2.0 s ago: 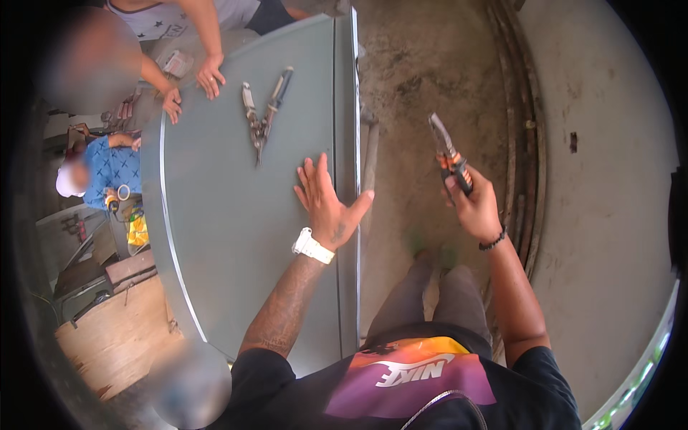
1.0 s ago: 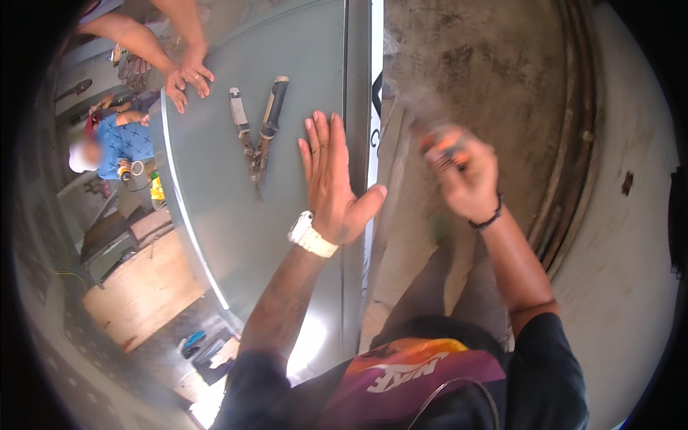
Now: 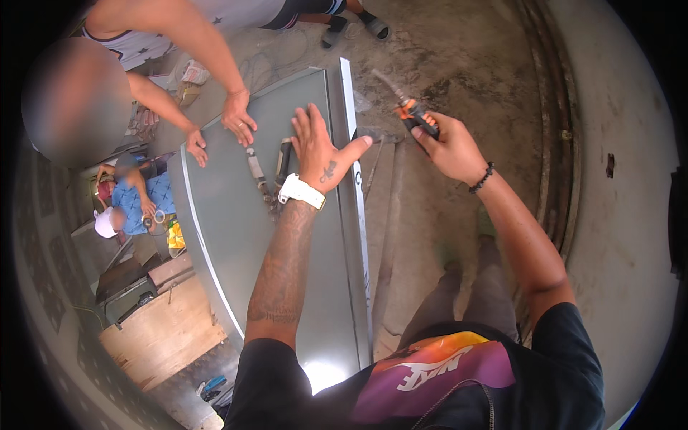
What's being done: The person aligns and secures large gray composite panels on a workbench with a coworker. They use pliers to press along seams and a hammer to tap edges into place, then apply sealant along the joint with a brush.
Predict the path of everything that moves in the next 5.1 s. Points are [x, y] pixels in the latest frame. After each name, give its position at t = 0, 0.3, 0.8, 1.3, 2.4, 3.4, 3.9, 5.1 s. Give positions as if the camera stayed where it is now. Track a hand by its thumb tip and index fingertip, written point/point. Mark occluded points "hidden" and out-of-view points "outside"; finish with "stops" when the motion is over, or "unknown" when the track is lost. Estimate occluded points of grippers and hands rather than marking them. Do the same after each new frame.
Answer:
orange and black pliers: [412, 110] [392, 83] [390, 63] [378, 108] [550, 217] [539, 244] [519, 305] [512, 308]
left hand: [365, 141]/[308, 108] [366, 142]/[318, 104] [366, 144]/[317, 106] [371, 145]/[320, 105] [382, 157]/[337, 130] [380, 385]/[376, 384] [381, 400]/[377, 400] [384, 401]/[382, 399]
right hand: [414, 130]/[417, 132] [393, 92]/[394, 89] [385, 78]/[384, 71] [398, 111]/[394, 100] [542, 226]/[540, 219] [531, 256]/[534, 247] [514, 313]/[524, 306] [513, 318]/[524, 309]

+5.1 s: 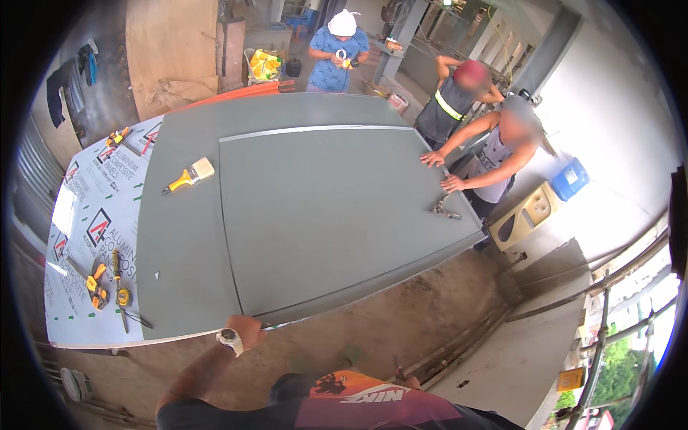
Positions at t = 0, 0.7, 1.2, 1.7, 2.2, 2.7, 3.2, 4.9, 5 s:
orange and black pliers: [400, 373] [396, 369] [390, 368] [389, 372] [385, 373] [388, 368] [386, 374] [380, 376] [380, 374]
left hand: [263, 336]/[253, 333] [260, 336]/[255, 333] [258, 337]/[255, 335] [257, 335]/[253, 329] [257, 335]/[252, 330] [258, 336]/[254, 330] [256, 336]/[257, 332] [289, 335]/[282, 327] [287, 339]/[278, 334]
right hand: [397, 380]/[402, 382] [394, 377]/[399, 377] [389, 376]/[395, 375] [386, 381]/[391, 383] [383, 381]/[389, 384] [387, 376]/[388, 372] [385, 383]/[391, 383] [379, 386]/[385, 384] [379, 384]/[384, 382]

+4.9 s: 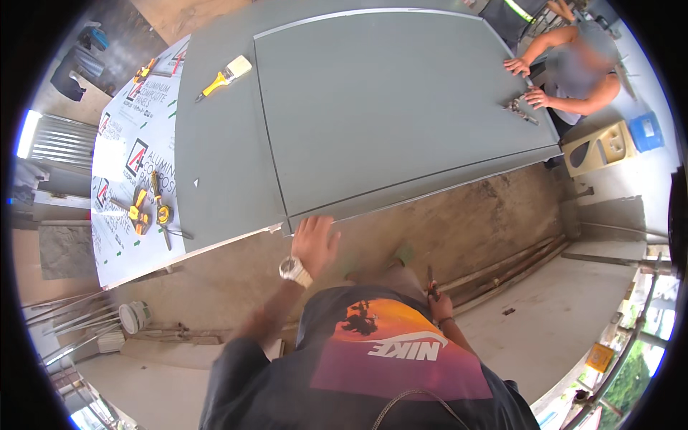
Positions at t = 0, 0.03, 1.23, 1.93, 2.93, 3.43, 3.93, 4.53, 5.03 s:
orange and black pliers: [432, 286] [432, 284] [374, 141] stops
gray composite panel with folded edges: [396, 107] [396, 107] [380, 103] [381, 102] [393, 98] stops
left hand: [336, 234]/[329, 225] [334, 239]/[325, 233] [322, 223]/[330, 231] [318, 229]/[323, 231] [335, 243]/[331, 244] [357, 219]/[352, 218] [357, 220]/[352, 219] [328, 219]/[321, 207] [250, 220]/[248, 216]
right hand: [429, 297]/[435, 295] [429, 295]/[435, 293] [369, 208]/[370, 225] [370, 207]/[371, 214] [377, 214]/[377, 215] [367, 218]/[370, 214] [370, 218]/[374, 213] [385, 211]/[386, 206] [413, 260]/[411, 257]

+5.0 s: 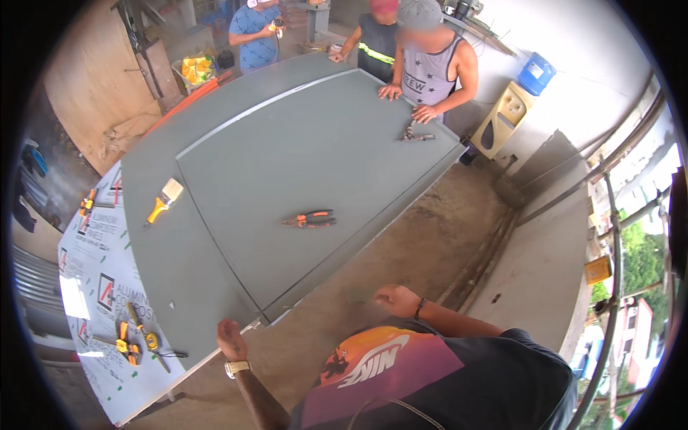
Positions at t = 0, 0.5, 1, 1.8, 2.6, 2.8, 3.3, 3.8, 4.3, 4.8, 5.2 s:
orange and black pliers: [307, 219] [307, 219] [300, 224] [178, 304] [169, 308] stops
gray composite panel with folded edges: [312, 172] [312, 172] [312, 172] [312, 172] [296, 181] [297, 182] [301, 185] [301, 188] [301, 192] [299, 190] [299, 186]
left hand: [228, 325]/[225, 323] [229, 318]/[227, 325] [232, 327]/[229, 332] [192, 308]/[176, 294] [208, 313]/[193, 298] [225, 316]/[213, 301] stops
right hand: [378, 301]/[376, 299] [336, 259]/[331, 253] [309, 237]/[308, 222] [332, 284]/[339, 277] [310, 289]/[308, 285] [311, 289]/[310, 285] [316, 288]/[315, 284] [318, 290]/[320, 284] [327, 298]/[328, 291] [333, 303]/[335, 296] [327, 309]/[338, 295]

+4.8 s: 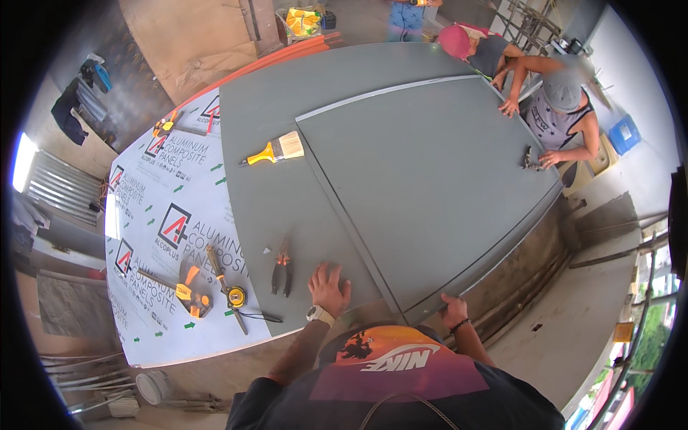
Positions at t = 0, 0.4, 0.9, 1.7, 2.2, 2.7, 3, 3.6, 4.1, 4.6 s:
left hand: [347, 284]/[339, 266] [345, 283]/[337, 266] [308, 202]/[306, 196] [326, 117]/[324, 110] [312, 118]/[315, 115] [312, 120]/[312, 116] [319, 120]/[316, 116] stops
right hand: [444, 295]/[445, 288] [440, 299]/[449, 288] [432, 301]/[445, 288] [450, 306]/[463, 300] [451, 314]/[467, 305] [451, 320]/[467, 310] [454, 314]/[467, 303] [454, 309]/[464, 301] [453, 310]/[465, 301] [446, 317]/[471, 320]

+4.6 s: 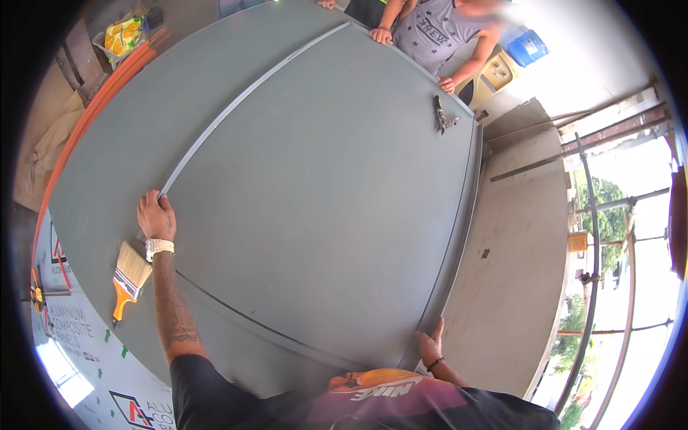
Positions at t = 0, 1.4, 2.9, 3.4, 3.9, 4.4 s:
gray composite panel with folded edges: [328, 188] [351, 194] [351, 177] [377, 183] [395, 196] [399, 194]
left hand: [162, 196]/[157, 193] [159, 214]/[156, 212] [170, 253]/[168, 253] [199, 308]/[198, 310] [229, 343]/[234, 354] [253, 352]/[251, 358]
right hand: [417, 334]/[440, 318] [418, 332]/[444, 316] [449, 281]/[461, 264] [467, 277]/[474, 261] [481, 269]/[485, 253] [484, 236]/[486, 220]

